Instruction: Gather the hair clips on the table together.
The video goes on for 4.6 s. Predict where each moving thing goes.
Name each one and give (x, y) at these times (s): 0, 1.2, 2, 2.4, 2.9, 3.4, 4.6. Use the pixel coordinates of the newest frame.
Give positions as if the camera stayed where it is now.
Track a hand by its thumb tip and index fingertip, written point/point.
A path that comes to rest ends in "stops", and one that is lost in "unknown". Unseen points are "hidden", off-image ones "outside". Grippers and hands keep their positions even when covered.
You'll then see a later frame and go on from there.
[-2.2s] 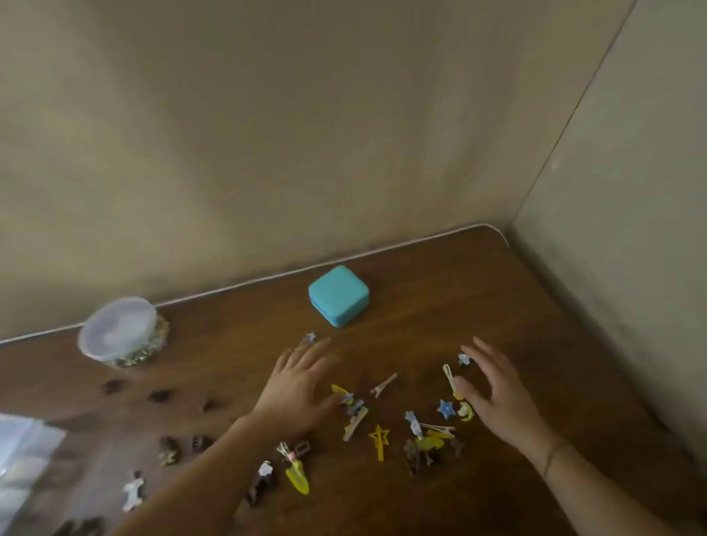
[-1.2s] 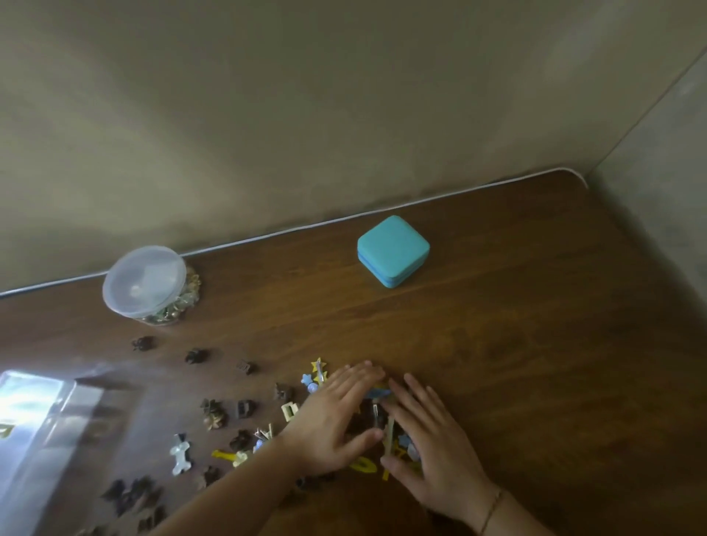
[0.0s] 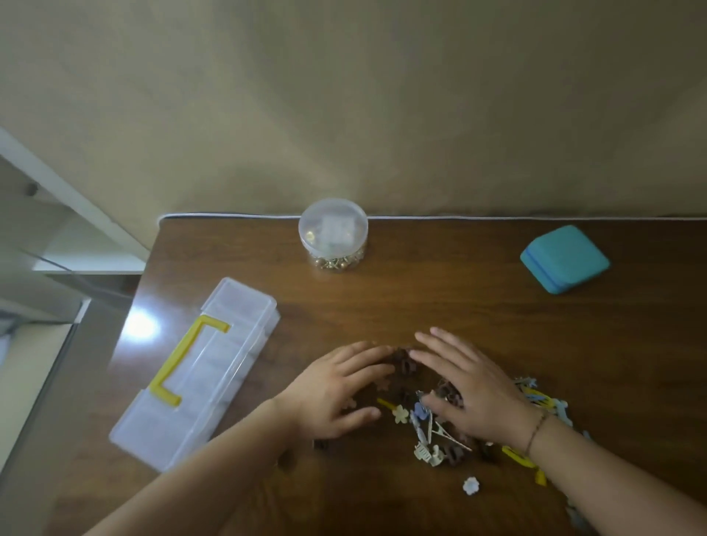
pile of assorted hair clips: (431, 422) (473, 424) (478, 484) (486, 488) (477, 486) (474, 488) (466, 499)
transparent storage box with yellow handle: (199, 374) (199, 374) (199, 374) (199, 374) (199, 374) (199, 374) (264, 357)
left hand: (380, 405)/(390, 363) (472, 453)/(467, 379) (495, 524)/(488, 436) (515, 447)/(497, 380) (493, 496)/(488, 421) (489, 496)/(474, 421) (251, 418)/(221, 347)
right hand: (420, 394)/(408, 348) (502, 432)/(508, 378) (492, 502)/(488, 433) (584, 486)/(582, 431) (523, 515)/(526, 454) (491, 485)/(490, 423) (309, 336)/(312, 338)

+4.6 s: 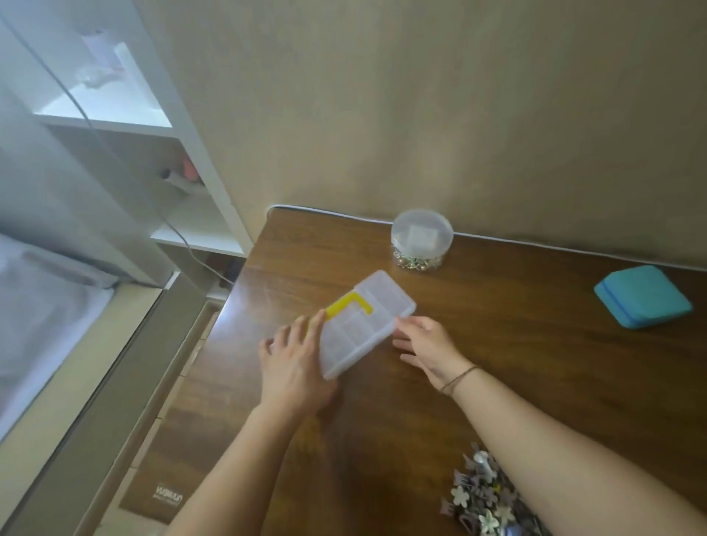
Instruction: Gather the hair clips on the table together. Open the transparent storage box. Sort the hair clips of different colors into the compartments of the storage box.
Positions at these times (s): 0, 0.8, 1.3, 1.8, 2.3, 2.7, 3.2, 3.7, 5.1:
transparent storage box with yellow handle: (351, 328) (553, 369) (564, 374) (553, 379) (539, 376) (544, 379) (583, 401) (560, 439) (551, 440)
gray metal hair clip: hidden (570, 459) (570, 459) (570, 459) (572, 461) (567, 459) (475, 381) (478, 402) (478, 402)
long cream hair clip: hidden (529, 464) (529, 464) (529, 464) (529, 464) (529, 464) (529, 464) (528, 458) (469, 403)
left hand: (336, 376)/(319, 312) (519, 405)/(531, 330) (525, 414)/(536, 336) (534, 348)/(525, 306) (475, 318)/(461, 295) (479, 343)/(484, 319) (477, 354)/(472, 333) (507, 451)/(491, 369) (497, 440)/(480, 357)
right hand: (394, 317)/(393, 322) (597, 383)/(608, 387) (610, 411)/(625, 391) (630, 422)/(628, 425) (582, 461)/(574, 453) (557, 464)/(576, 457) (485, 399)/(493, 399) (555, 476)/(532, 469) (482, 493)/(469, 471)

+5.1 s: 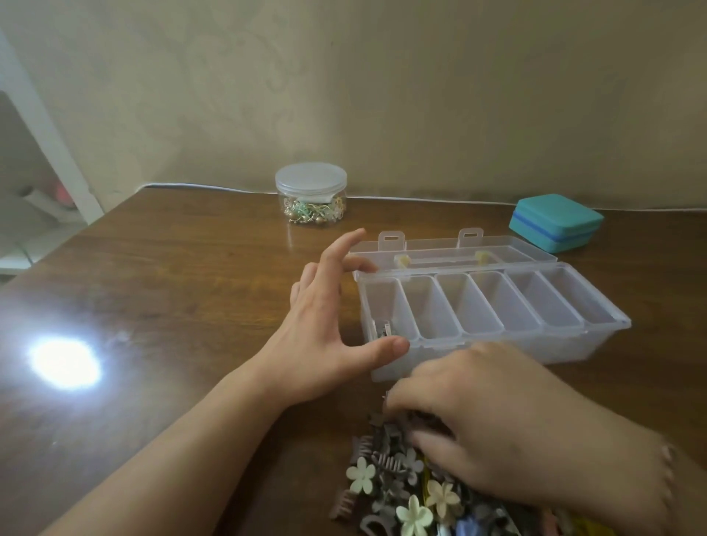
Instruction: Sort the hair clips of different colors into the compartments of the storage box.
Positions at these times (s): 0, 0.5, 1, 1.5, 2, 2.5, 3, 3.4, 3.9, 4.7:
transparent storage box with yellow handle: (481, 307) (481, 308) (450, 317) (481, 317) (483, 320) (483, 317) (467, 314) (482, 314) (462, 323) (483, 320)
white decorated hair clip: hidden hidden (446, 292) (422, 330) (422, 330) (422, 330) (422, 330) (422, 330) (422, 330) hidden
blue snap hair clip: hidden hidden (614, 447) (614, 447) (614, 447) (625, 393) (438, 338) (438, 338) (438, 338) hidden
blue snap clip with white ornament: hidden hidden (545, 406) (545, 406) (545, 406) (545, 406) (545, 406) (535, 409) (452, 297) (426, 334)
left hand: (407, 340)/(367, 231) (405, 337)/(370, 235) (404, 340)/(371, 235) (402, 344)/(375, 238) (402, 347)/(381, 248) (398, 346)/(381, 249) (406, 345)/(387, 250) (404, 345)/(388, 254) (407, 345)/(389, 256) (406, 346)/(391, 258)
right hand: (391, 434)/(369, 407) (412, 425)/(387, 414) (457, 289)/(447, 274) (504, 144)/(493, 154) (633, 461)/(622, 440) (654, 409)/(642, 410) (501, 325)/(500, 324) (525, 394)/(502, 369) (464, 294)/(477, 297) (502, 392)/(484, 377)

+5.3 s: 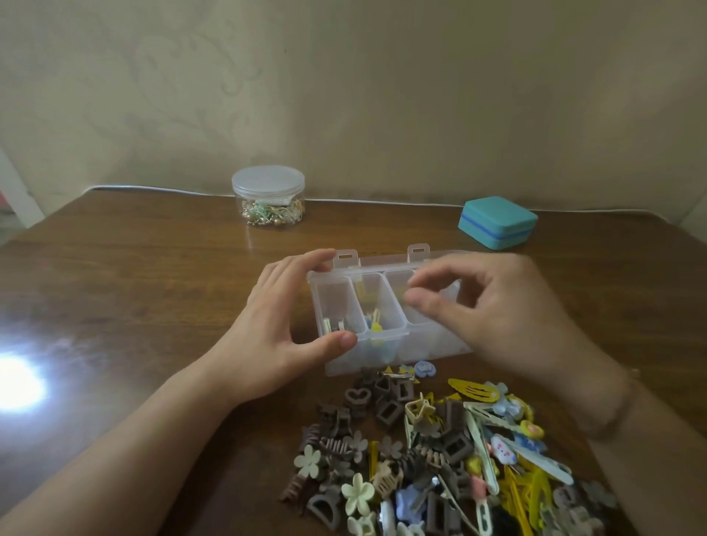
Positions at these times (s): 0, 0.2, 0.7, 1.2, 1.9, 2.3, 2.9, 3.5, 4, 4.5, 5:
transparent storage box with yellow handle: (403, 313) (418, 310) (408, 308) (418, 311) (406, 313) (413, 314) (420, 311) (400, 324) (419, 313) (412, 312) (396, 318)
yellow snap hair clip: (474, 390) (474, 390) (427, 340) (372, 322) (372, 322) (372, 322) hidden hidden hidden hidden hidden
pale green clip with yellow ornament: (495, 420) (495, 420) (495, 420) (495, 420) (457, 347) (371, 316) stops
flat cream hair clip: hidden hidden hidden hidden (481, 401) (481, 401) (466, 396) (335, 306) (336, 327) hidden hidden
yellow star hair clip: hidden hidden hidden hidden (443, 393) (443, 393) (443, 393) (443, 393) (440, 395) (454, 365) (366, 323)
right hand: (406, 298)/(403, 290) (452, 382)/(441, 368) (424, 342)/(423, 326) (473, 393)/(464, 384) (451, 344)/(423, 300) (401, 268)/(395, 247) (462, 403)/(439, 361) (333, 285)/(339, 262) (445, 390)/(414, 375) (492, 338)/(449, 342) (377, 293)/(372, 271)

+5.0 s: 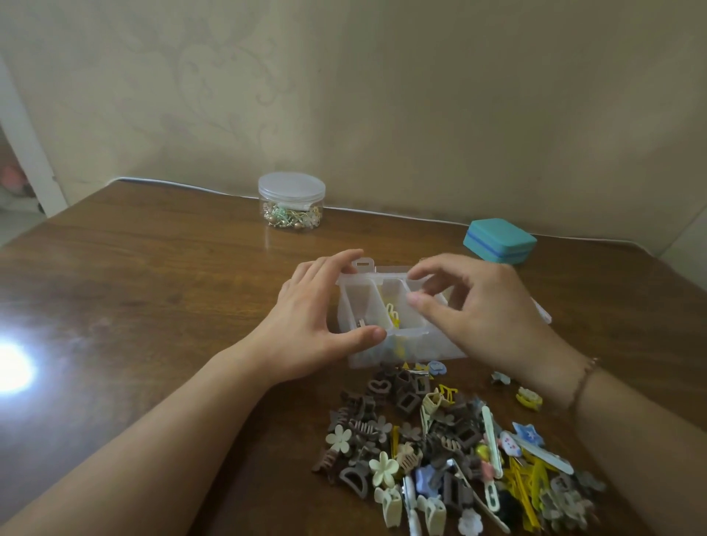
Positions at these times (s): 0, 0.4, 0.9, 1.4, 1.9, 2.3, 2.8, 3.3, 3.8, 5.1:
transparent storage box with yellow handle: (420, 318) (439, 315) (437, 315) (418, 323) (439, 315) (439, 316) (438, 315) (430, 318) (437, 317) (423, 319)
long pale green hair clip: (492, 442) (492, 442) (492, 442) (492, 442) (495, 454) (498, 453) (491, 448) (388, 284) hidden hidden
left hand: (384, 328)/(365, 251) (385, 327)/(367, 250) (383, 327)/(365, 249) (383, 327)/(364, 249) (384, 327)/(364, 250) (384, 326)/(364, 249) (385, 328)/(364, 249) (383, 330)/(360, 245) (387, 329)/(350, 232) (384, 331)/(350, 236)
right hand: (406, 294)/(403, 275) (493, 405)/(463, 392) (500, 405)/(462, 358) (387, 293)/(391, 285) (476, 419)/(478, 413) (474, 431)/(478, 420) (478, 415)/(469, 388) (399, 260)/(388, 240) (510, 397)/(490, 377) (429, 297)/(421, 285)

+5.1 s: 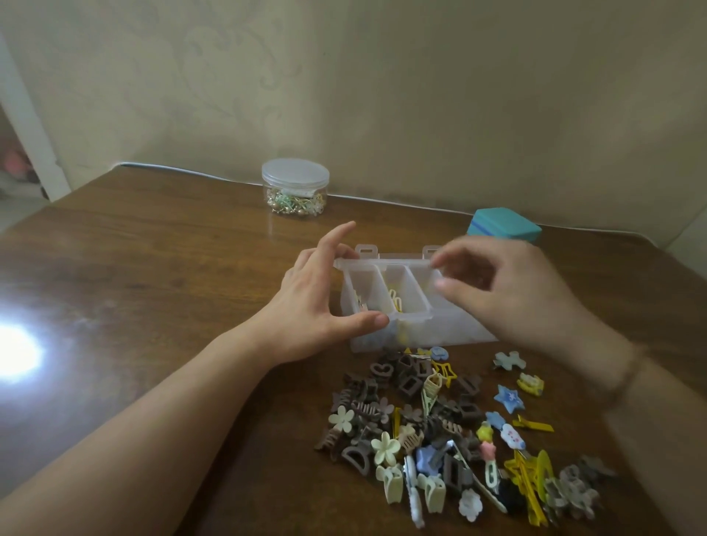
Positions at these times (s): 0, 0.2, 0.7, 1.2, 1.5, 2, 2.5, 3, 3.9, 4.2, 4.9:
transparent storage box with yellow handle: (425, 304) (442, 301) (443, 300) (428, 307) (433, 302) (439, 301) (440, 300) (439, 300) (426, 300) (442, 305) (441, 304)
blue star hair clip: (508, 398) (508, 398) (508, 391) (402, 307) stops
straight yellow hair clip: (397, 421) (397, 421) (397, 421) (397, 421) (397, 421) (397, 421) (392, 425) (395, 431) (355, 298) stops
long metal alligator hair clip: (477, 476) (477, 476) (477, 476) (477, 476) (477, 476) (477, 476) (477, 476) (477, 476) (477, 476) (477, 478) (463, 466)
right hand: (432, 282)/(424, 270) (515, 392)/(499, 382) (496, 398)/(485, 390) (403, 299)/(390, 285) (438, 339)/(427, 330) (414, 422)/(384, 412) (384, 408)/(365, 398) (378, 414)/(376, 410) (414, 353)/(430, 348) outside/(509, 521) (488, 513)/(499, 516)

